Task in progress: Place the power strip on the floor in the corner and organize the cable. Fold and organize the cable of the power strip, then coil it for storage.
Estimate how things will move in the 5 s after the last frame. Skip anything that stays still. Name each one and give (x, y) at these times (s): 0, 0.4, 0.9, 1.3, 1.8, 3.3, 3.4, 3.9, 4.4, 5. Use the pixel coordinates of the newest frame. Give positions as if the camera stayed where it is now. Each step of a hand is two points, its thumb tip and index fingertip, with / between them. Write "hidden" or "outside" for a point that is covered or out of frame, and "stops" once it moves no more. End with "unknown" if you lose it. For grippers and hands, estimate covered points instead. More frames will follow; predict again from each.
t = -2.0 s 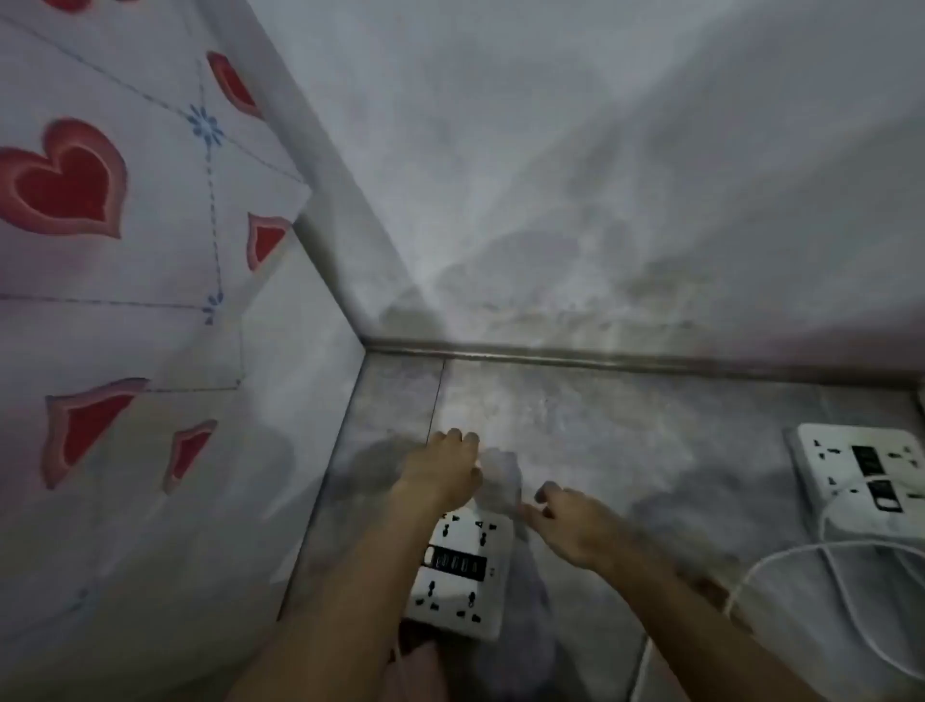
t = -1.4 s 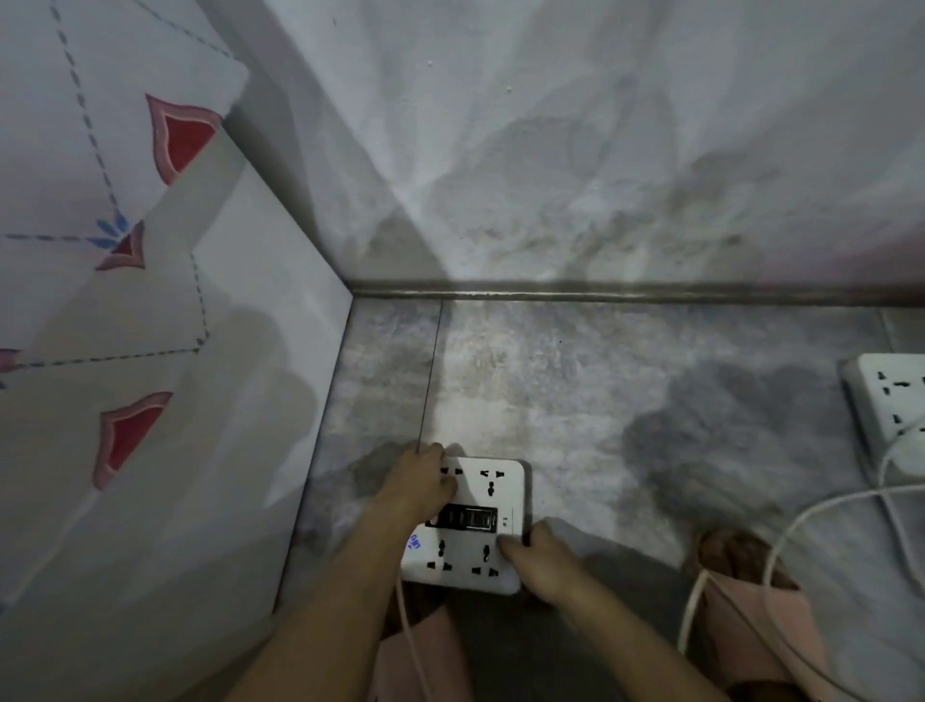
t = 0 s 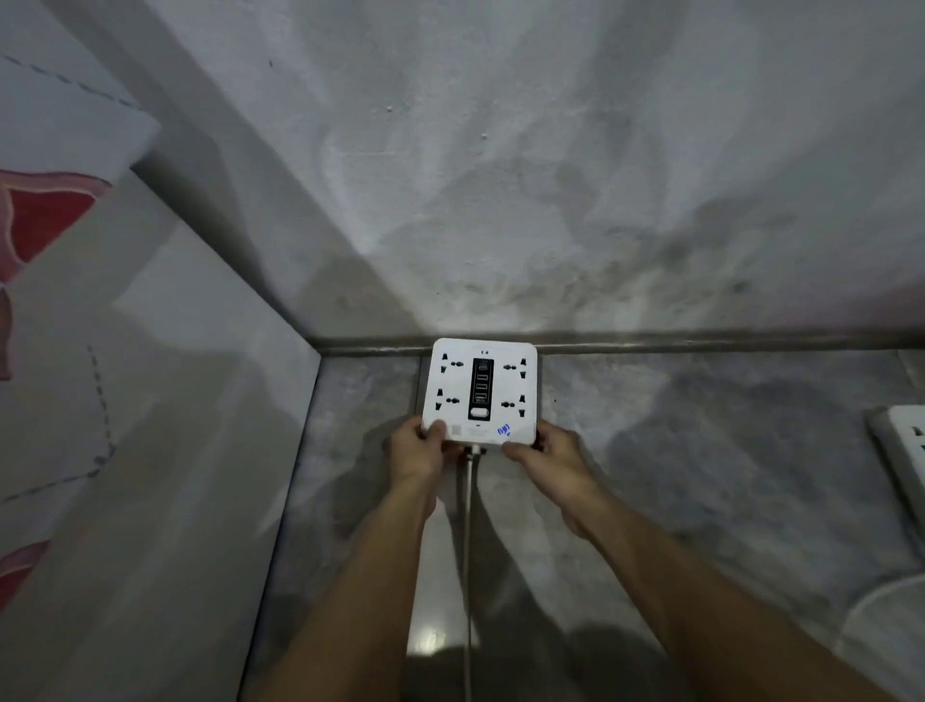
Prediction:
white power cable with plug: (468, 579) (468, 579) (486, 689) outside outside hidden hidden hidden hidden hidden
left hand: (436, 427)/(446, 427) (449, 433)/(449, 418) (480, 582)/(479, 580) (471, 592)/(467, 582) (436, 582)/(415, 566) unknown
right hand: (507, 451)/(506, 425) (515, 446)/(507, 418) (530, 619)/(521, 622) outside (701, 694)/outside unknown

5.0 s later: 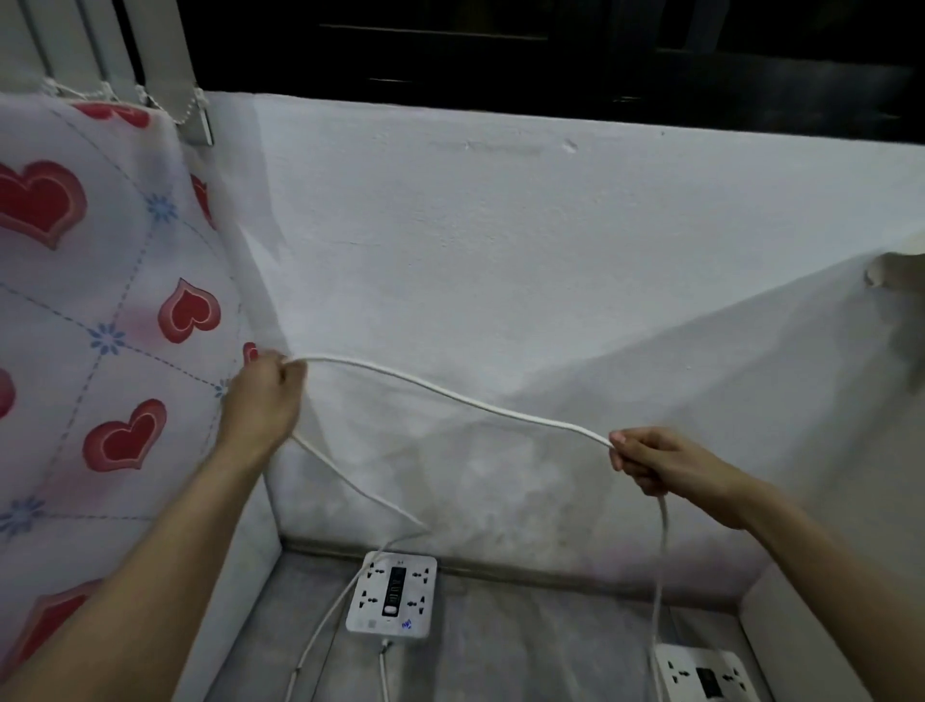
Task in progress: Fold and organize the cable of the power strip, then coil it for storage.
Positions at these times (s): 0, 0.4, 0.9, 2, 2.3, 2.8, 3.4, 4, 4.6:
white power cable with plug: (448, 394) (498, 403) (453, 359) (524, 412) (460, 501) (433, 467) (508, 433) (447, 386) (516, 401)
left hand: (298, 365)/(299, 368) (479, 406)/(492, 410) (336, 367)/(334, 371) (514, 441)/(514, 477) (475, 367)/(491, 404) (324, 327)/(330, 339) (496, 382)/(516, 434) (300, 179)/(325, 211) (455, 338)/(485, 385)
right hand: (610, 431)/(615, 468) (514, 395)/(521, 440) (578, 416)/(588, 452) (585, 401)/(583, 372) (465, 477)/(440, 530) (530, 552)/(549, 599) (555, 433)/(560, 471) (588, 499)/(606, 537) (590, 415)/(597, 449)

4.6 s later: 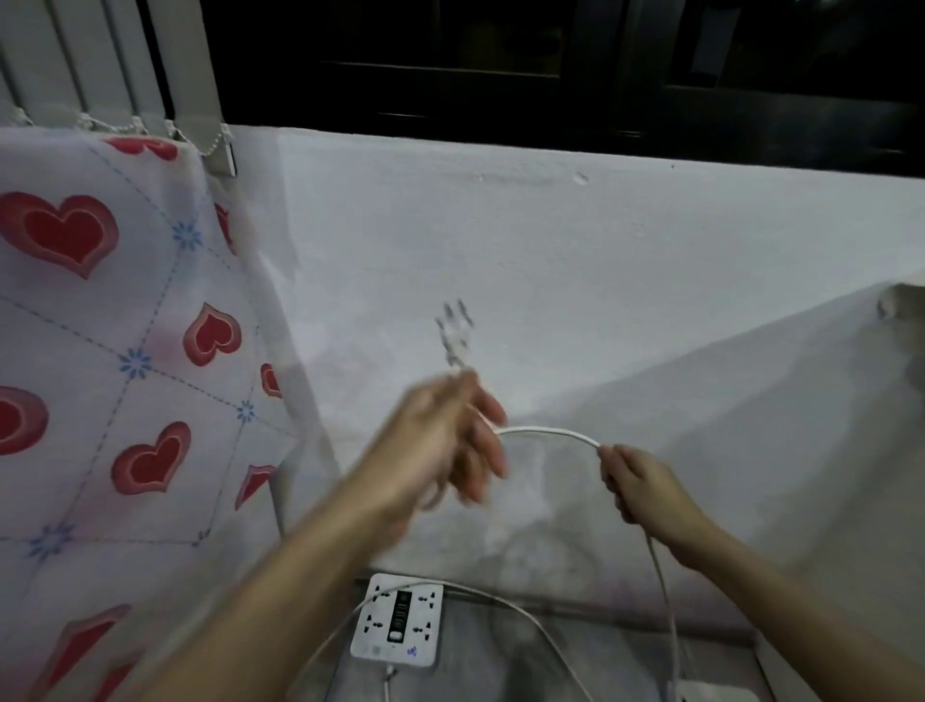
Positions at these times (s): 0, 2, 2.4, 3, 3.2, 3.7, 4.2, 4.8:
white power cable with plug: (528, 430) (387, 363) (451, 454) (416, 467) (389, 391) (256, 289) (276, 286) (403, 491)
right hand: (601, 443)/(609, 478) (600, 544)/(610, 583) (574, 433)/(580, 474) (483, 454)/(487, 492) (519, 467)/(538, 508) (557, 504)/(556, 534) (569, 442)/(585, 485) (500, 431)/(504, 473)

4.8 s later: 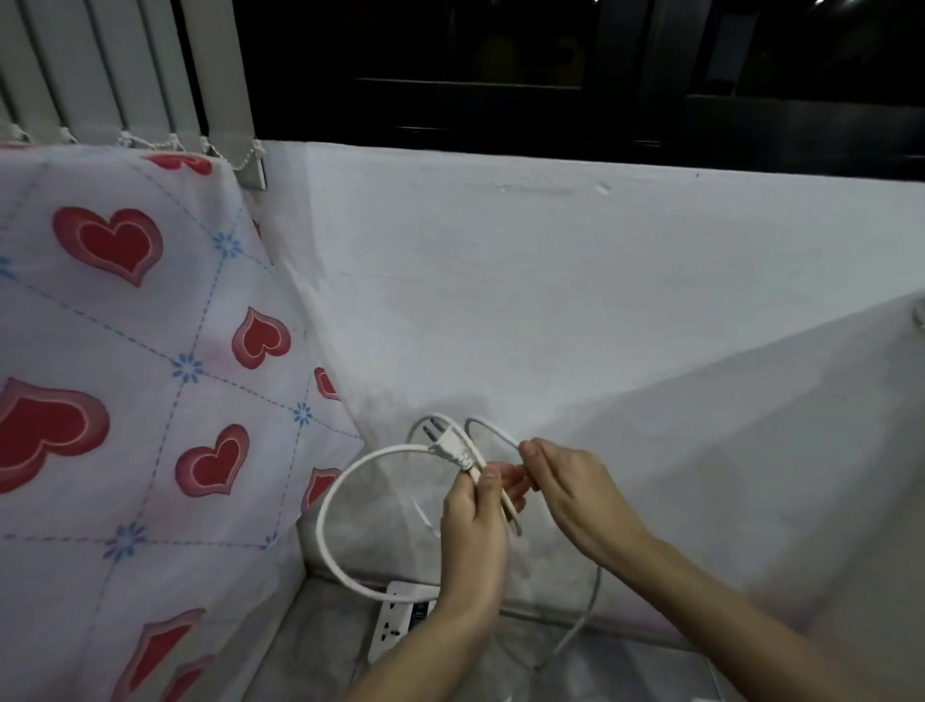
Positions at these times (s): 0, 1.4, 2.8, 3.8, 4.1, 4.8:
white power cable with plug: (426, 499) (279, 301) (438, 530) (393, 454) (402, 438) (544, 549)
left hand: (492, 465)/(521, 471) (285, 213)/(301, 222) (473, 467)/(503, 487) (438, 395)/(443, 399) (465, 415)/(474, 421) (576, 617)/(580, 603)
right hand: (523, 440)/(526, 483) (557, 503)/(579, 542) (478, 469)/(464, 469) (487, 539)/(478, 560) (475, 565)/(468, 583) (598, 529)/(570, 548)

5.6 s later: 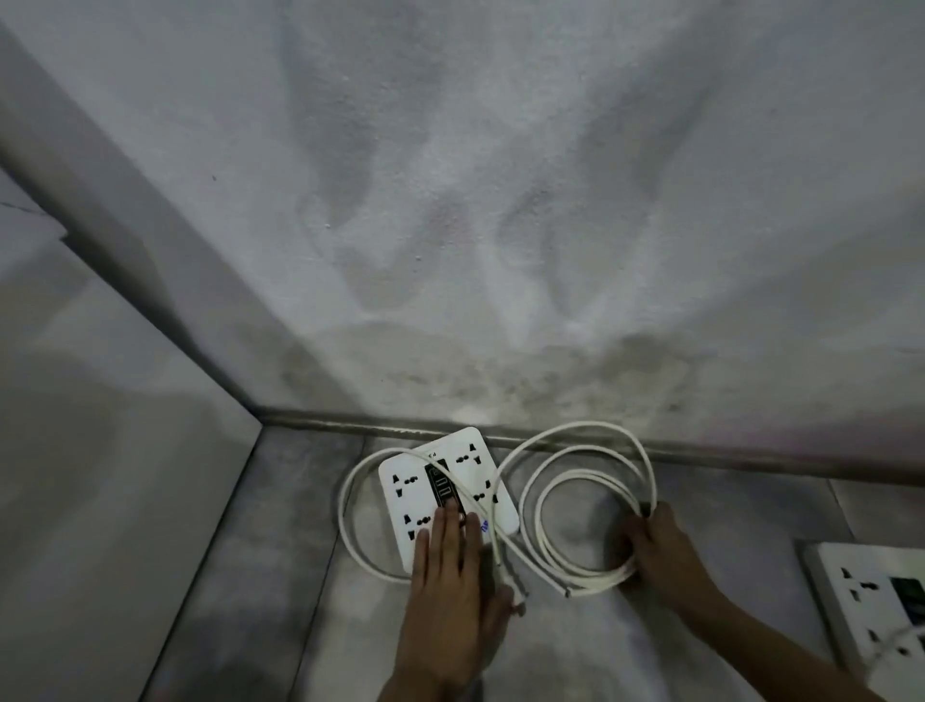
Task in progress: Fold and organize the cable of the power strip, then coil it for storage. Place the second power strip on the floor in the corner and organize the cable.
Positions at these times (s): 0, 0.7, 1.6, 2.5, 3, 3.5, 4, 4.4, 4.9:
white square power strip: (447, 498) (438, 487) (433, 491) (428, 480) stops
white square power strip: (879, 615) (879, 615) (879, 615) (879, 615) (879, 615) (910, 632) (923, 636) (773, 537) (780, 521)
white power cable with plug: (572, 510) (566, 507) (560, 499) (548, 507) stops
left hand: (507, 594)/(471, 531) (506, 550)/(491, 521) (503, 525)/(501, 534) (472, 532)/(416, 475) (631, 552)/(634, 540) (860, 626)/(820, 593) (880, 632)/(871, 570) (708, 531)/(702, 496) (720, 523)/(710, 487)
right hand: (631, 523)/(642, 533) (619, 527)/(641, 522) (580, 514)/(608, 535) (514, 573)/(577, 506) (703, 547)/(711, 527) outside outside (842, 701)/(872, 559) (822, 596)/(843, 543)

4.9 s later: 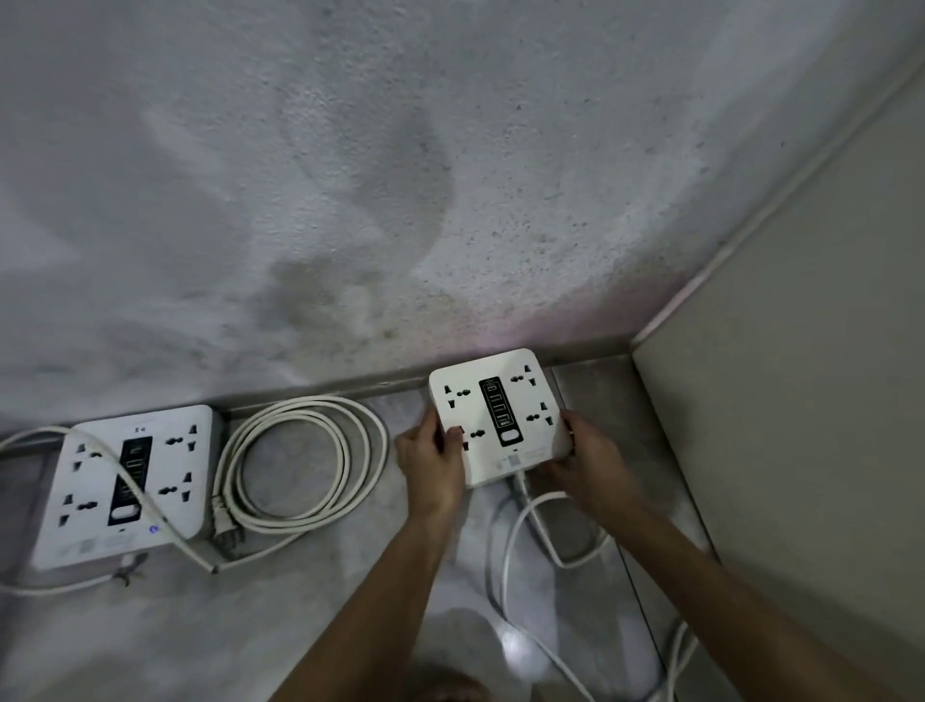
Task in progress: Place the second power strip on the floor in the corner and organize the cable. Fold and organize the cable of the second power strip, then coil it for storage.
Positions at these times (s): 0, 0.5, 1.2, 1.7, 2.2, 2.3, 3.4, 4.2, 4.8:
white power cable with plug: (549, 579) (549, 579) (528, 588) (542, 611) (631, 582) (622, 537) hidden hidden hidden
left hand: (456, 431)/(450, 400) (449, 434)/(456, 409) (520, 568)/(499, 564) (479, 542)/(483, 544) (604, 522)/(620, 495) (586, 485)/(600, 478) outside unknown
right hand: (534, 467)/(550, 417) (530, 467)/(551, 422) (561, 606)/(567, 603) (631, 661)/(646, 680) (613, 505)/(632, 496) (629, 466)/(635, 419) unknown

